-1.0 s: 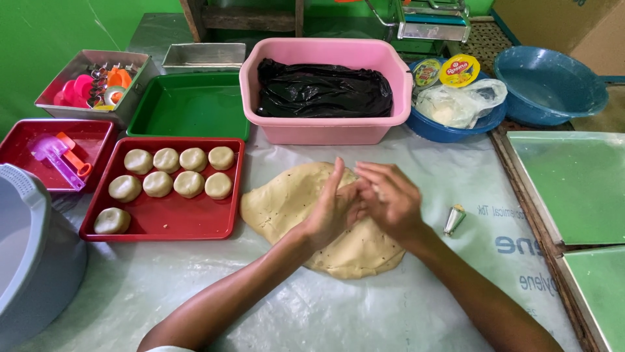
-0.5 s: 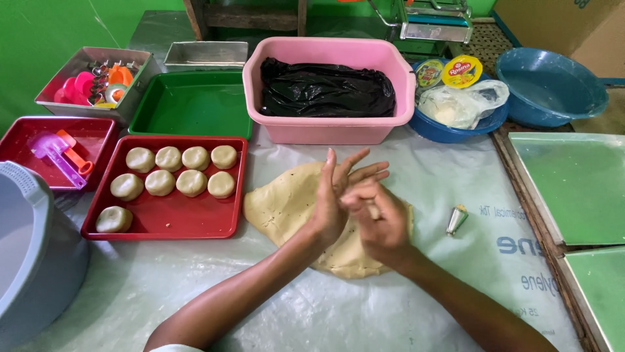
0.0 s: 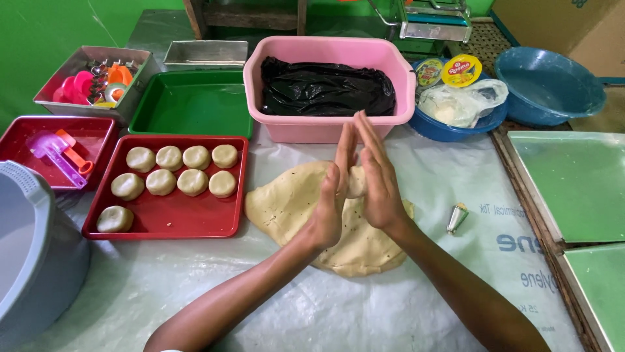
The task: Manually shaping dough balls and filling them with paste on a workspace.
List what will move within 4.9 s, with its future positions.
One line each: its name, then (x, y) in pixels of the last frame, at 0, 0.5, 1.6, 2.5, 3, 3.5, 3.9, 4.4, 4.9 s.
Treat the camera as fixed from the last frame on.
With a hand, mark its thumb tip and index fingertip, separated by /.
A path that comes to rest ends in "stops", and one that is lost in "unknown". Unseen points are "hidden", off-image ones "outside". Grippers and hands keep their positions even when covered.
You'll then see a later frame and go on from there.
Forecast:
small dough ball: (356, 182) (365, 190) (333, 188) (392, 204) (360, 202) (353, 209) (395, 214) (372, 198) (382, 203)
left hand: (332, 151)/(349, 117) (361, 171)/(344, 122) (321, 150)/(306, 91) (422, 246)/(390, 143) (366, 170)/(328, 114) (355, 180)/(330, 97) (415, 265)/(402, 155) (392, 209)/(359, 136) (390, 209)/(363, 127)
right hand: (365, 152)/(356, 116) (354, 168)/(342, 136) (363, 186)/(323, 153) (435, 142)/(379, 117) (400, 167)/(347, 139) (364, 191)/(322, 177) (420, 151)/(373, 128) (414, 151)/(370, 115) (375, 155)/(336, 148)

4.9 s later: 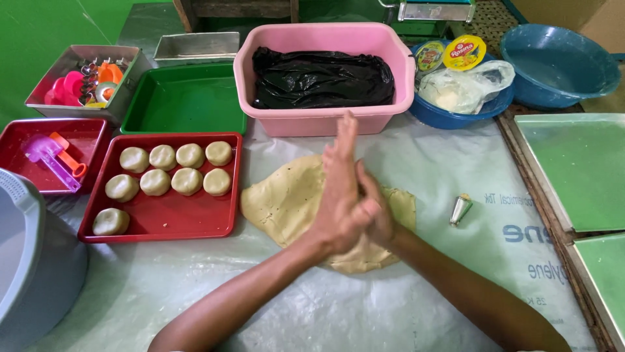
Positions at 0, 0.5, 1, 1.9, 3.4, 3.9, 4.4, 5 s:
small dough ball: (374, 197) (385, 202) (346, 160) (345, 172) (352, 180) stops
left hand: (379, 204)/(351, 120) (402, 215)/(372, 155) (360, 162)/(355, 156) (354, 167)/(340, 142) (360, 186)/(349, 144) (350, 166)/(340, 141) (361, 185)/(346, 142) (349, 167)/(338, 141)
right hand: (367, 147)/(327, 142) (440, 122)/(387, 108) (366, 161)/(365, 137) (336, 184)/(335, 154) (335, 190)/(335, 167) (331, 195)/(331, 158) (340, 186)/(337, 163) (326, 195)/(334, 169)

